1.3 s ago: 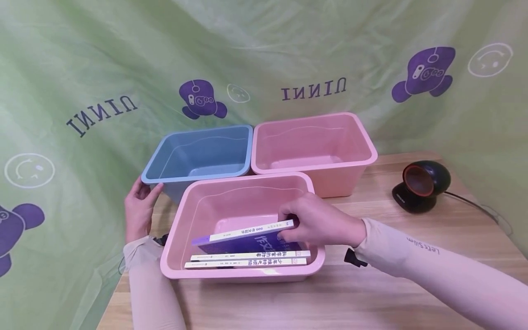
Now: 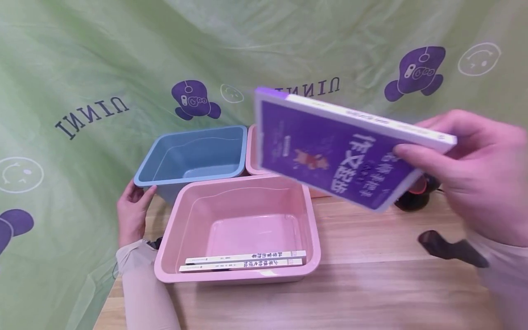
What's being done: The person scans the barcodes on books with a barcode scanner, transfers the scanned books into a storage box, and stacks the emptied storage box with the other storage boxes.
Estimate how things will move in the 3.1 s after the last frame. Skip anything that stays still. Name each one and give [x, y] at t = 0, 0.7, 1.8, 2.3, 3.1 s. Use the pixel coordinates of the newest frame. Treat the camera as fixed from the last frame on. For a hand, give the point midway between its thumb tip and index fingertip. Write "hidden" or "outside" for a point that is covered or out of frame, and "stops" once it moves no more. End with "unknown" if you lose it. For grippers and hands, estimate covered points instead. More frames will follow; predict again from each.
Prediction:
purple book: [345, 151] hidden hidden hidden [324, 123]

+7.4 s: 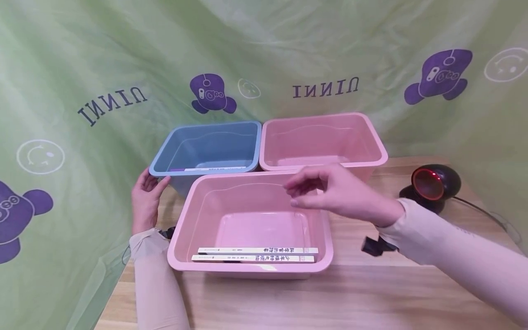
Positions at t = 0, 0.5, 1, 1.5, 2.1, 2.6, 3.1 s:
white book with figure and blue globe: [258, 250] [258, 250] [258, 250] [257, 248] [254, 241] [259, 222] [281, 175]
right hand: [289, 198] [304, 232] [310, 247] [307, 249] [296, 238] [302, 210] [346, 170]

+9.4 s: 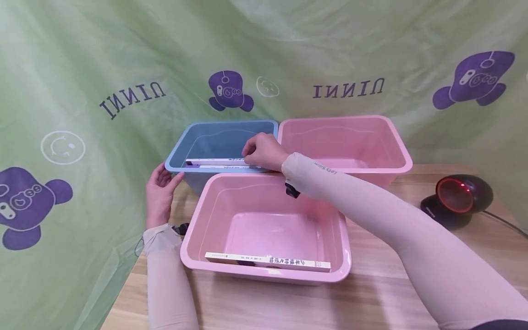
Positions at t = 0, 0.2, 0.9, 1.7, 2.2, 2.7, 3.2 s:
right hand: [244, 157] [242, 158] [246, 151] [310, 229] [315, 263] [311, 264] [309, 255]

